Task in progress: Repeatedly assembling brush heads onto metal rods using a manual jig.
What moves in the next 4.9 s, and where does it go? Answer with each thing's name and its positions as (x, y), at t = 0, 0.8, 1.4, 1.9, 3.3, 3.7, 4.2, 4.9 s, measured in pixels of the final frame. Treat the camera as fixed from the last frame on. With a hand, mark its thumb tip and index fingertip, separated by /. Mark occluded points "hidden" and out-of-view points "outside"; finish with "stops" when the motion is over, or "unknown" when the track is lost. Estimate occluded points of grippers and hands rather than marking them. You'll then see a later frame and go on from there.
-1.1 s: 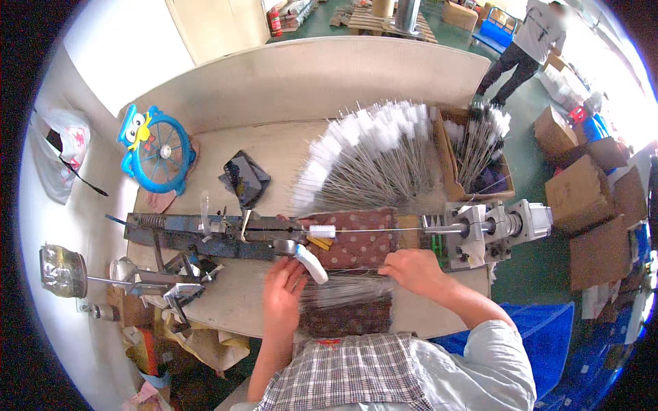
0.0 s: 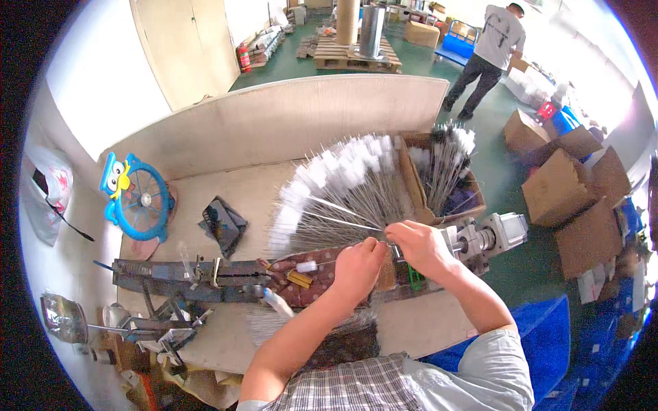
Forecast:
folded metal wire rod: (347, 219) (343, 250) (340, 266) (339, 264) (330, 266) (327, 260) (327, 265) (330, 268)
white lever handle: (278, 303) (278, 303) (218, 304) (287, 308) (277, 304) stops
yellow brass block tool: (299, 278) (299, 278) (299, 278) (299, 278) (307, 276) (332, 251) (334, 260) (332, 260)
small white bristle tuft: hidden hidden hidden hidden hidden (204, 317) (206, 319) (319, 270)
left hand: (384, 254)/(383, 247) (304, 313)/(306, 309) (221, 296)/(244, 301) (292, 288)/(295, 288) (222, 319)/(231, 322) (197, 321)/(212, 320) (204, 320)/(211, 321) (318, 275)/(326, 277)
right hand: (398, 239)/(391, 234) (386, 257)/(385, 252) (277, 274)/(277, 270) (290, 275)/(283, 267) (321, 276)/(308, 266) (343, 256)/(337, 246) (344, 264)/(337, 254) (340, 259)/(335, 251)

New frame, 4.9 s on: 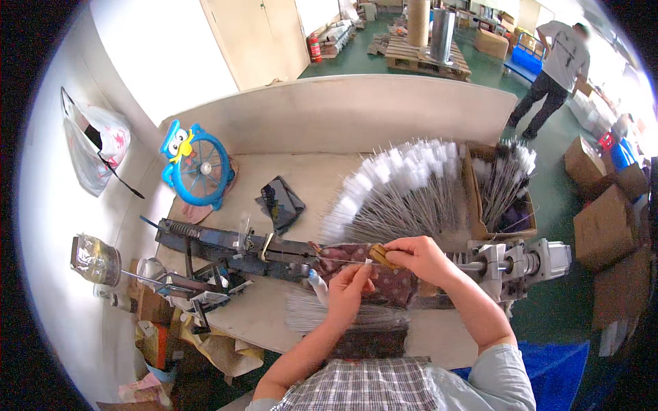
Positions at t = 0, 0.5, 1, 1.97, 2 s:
yellow brass block tool: (382, 255) (358, 251) (344, 262) (336, 261) (335, 261)
small white bristle tuft: (368, 262) (335, 258) stops
left hand: (365, 267)/(373, 270) (335, 264)/(342, 265) (327, 259)/(348, 269) (336, 264)/(337, 261) (334, 265)/(336, 262)
right hand: (390, 255)/(387, 247) (368, 255)/(368, 244) (345, 258)/(346, 254) (353, 270)/(348, 257) (351, 271)/(345, 258)

